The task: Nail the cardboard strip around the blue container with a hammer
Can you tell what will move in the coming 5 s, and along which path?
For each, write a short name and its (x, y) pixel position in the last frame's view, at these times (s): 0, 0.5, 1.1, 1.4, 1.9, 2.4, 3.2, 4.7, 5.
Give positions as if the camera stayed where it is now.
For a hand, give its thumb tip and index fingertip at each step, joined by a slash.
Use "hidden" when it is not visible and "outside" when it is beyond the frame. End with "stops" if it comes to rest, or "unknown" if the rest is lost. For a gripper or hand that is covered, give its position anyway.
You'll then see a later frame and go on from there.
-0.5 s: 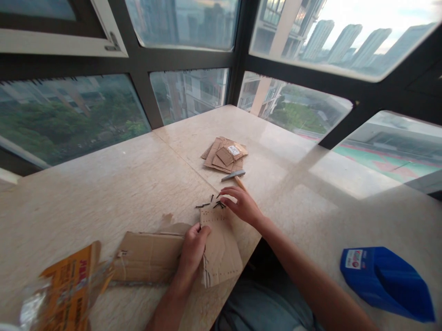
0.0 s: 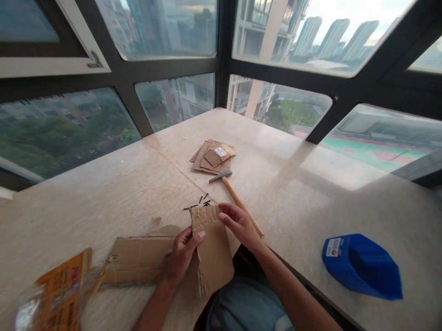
perforated cardboard strip: (212, 250) (283, 268) (368, 297) (409, 289) (382, 266) (378, 266) (381, 261) (386, 261) (386, 261)
left hand: (205, 233)/(207, 230) (271, 259)/(266, 259) (352, 264)/(318, 247) (420, 269)/(356, 230) (373, 246)/(357, 229) (364, 250)/(355, 239) (386, 280)/(370, 250) (212, 213)/(206, 206) (185, 210)/(185, 204)
right hand: (219, 214)/(217, 207) (291, 228)/(285, 240) (400, 275)/(388, 252) (431, 276)/(426, 258) (402, 267)/(393, 251) (384, 262)/(375, 255) (386, 261)/(404, 245) (336, 292)/(313, 285) (256, 224)/(254, 215)

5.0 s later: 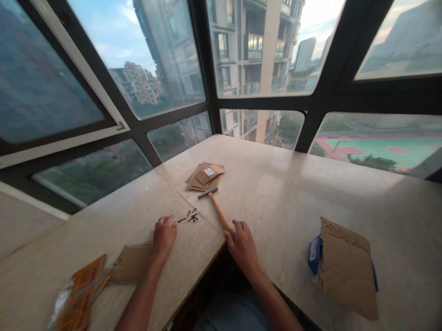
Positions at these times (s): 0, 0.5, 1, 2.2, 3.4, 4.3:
wooden-handled hammer: (220, 214) (218, 211) (218, 212) outside outside outside
small black nail: hidden (177, 222) (172, 222) (333, 236) (390, 230) (394, 239)
left hand: (175, 223)/(176, 218) (173, 222)/(176, 223) (169, 222)/(172, 221) (317, 221)/(307, 218) (365, 234)/(362, 230) (364, 240)/(368, 243)
right hand: (229, 232)/(230, 224) (215, 216)/(218, 214) (214, 216)/(217, 217) outside/(427, 305) (414, 312)/(395, 298) (373, 289)/(378, 287)

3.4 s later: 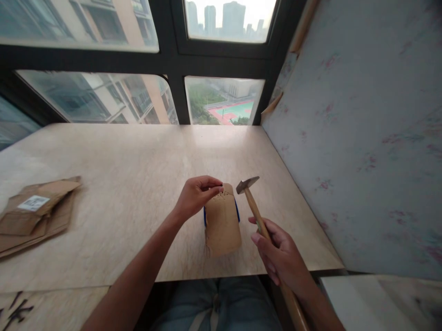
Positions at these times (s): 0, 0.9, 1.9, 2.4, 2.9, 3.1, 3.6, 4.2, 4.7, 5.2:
wooden-handled hammer: (268, 244) (256, 243) (269, 235) (268, 235) (270, 234) (273, 238) (273, 237) (266, 237) (269, 236) (257, 245)
small black nail: (222, 188) (227, 192) (227, 193) (227, 195) stops
left hand: (224, 189)/(223, 186) (227, 192)/(230, 193) (226, 196)/(229, 189) (225, 197)/(227, 187) (225, 197)/(226, 185) (222, 200)/(223, 185) (227, 197)/(228, 195) (226, 197)/(229, 197) (227, 197)/(229, 196) (227, 200)/(228, 191)
right hand: (252, 231)/(248, 222) (237, 229)/(242, 219) (259, 224)/(251, 216) (253, 223)/(243, 221) (260, 225)/(249, 221) (262, 228)/(254, 222) (263, 226)/(252, 222) (251, 227)/(243, 223) (258, 225)/(250, 221) (241, 239)/(245, 233)

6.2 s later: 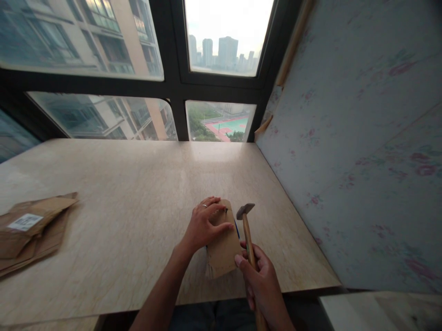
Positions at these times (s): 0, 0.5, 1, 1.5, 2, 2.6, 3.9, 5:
wooden-handled hammer: (252, 260) (270, 252) (262, 255) (262, 256) (267, 254) (250, 219) (246, 214) hidden
left hand: (230, 225)/(226, 208) (232, 226)/(226, 209) (232, 227)/(225, 206) (232, 227)/(225, 207) (231, 226)/(224, 206) (232, 226)/(224, 206) (233, 227)/(226, 206) outside
right hand: (237, 250)/(240, 245) (260, 242)/(252, 240) (250, 242)/(244, 241) (247, 242)/(244, 248) (254, 242)/(247, 238) (234, 213)/(240, 209) (231, 208)/(235, 204) unknown

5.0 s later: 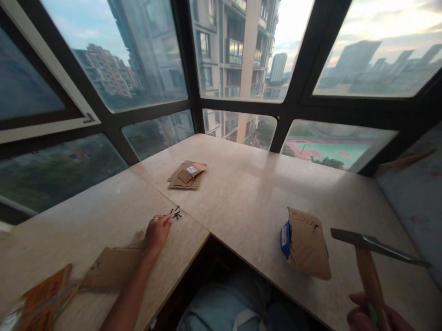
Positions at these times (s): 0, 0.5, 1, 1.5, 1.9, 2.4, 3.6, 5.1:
wooden-handled hammer: hidden hidden (413, 330) (391, 307) (380, 297) (382, 288) (367, 272) (375, 273)
small black nail: (171, 214) (193, 205) (301, 210) (313, 215) (310, 220) stops
left hand: (170, 219)/(172, 219) (193, 208)/(192, 211) (305, 215)/(300, 212) (313, 216)/(313, 216) (307, 220)/(310, 220) (309, 218)/(313, 221) (311, 221)/(313, 224) (312, 222)/(313, 227)

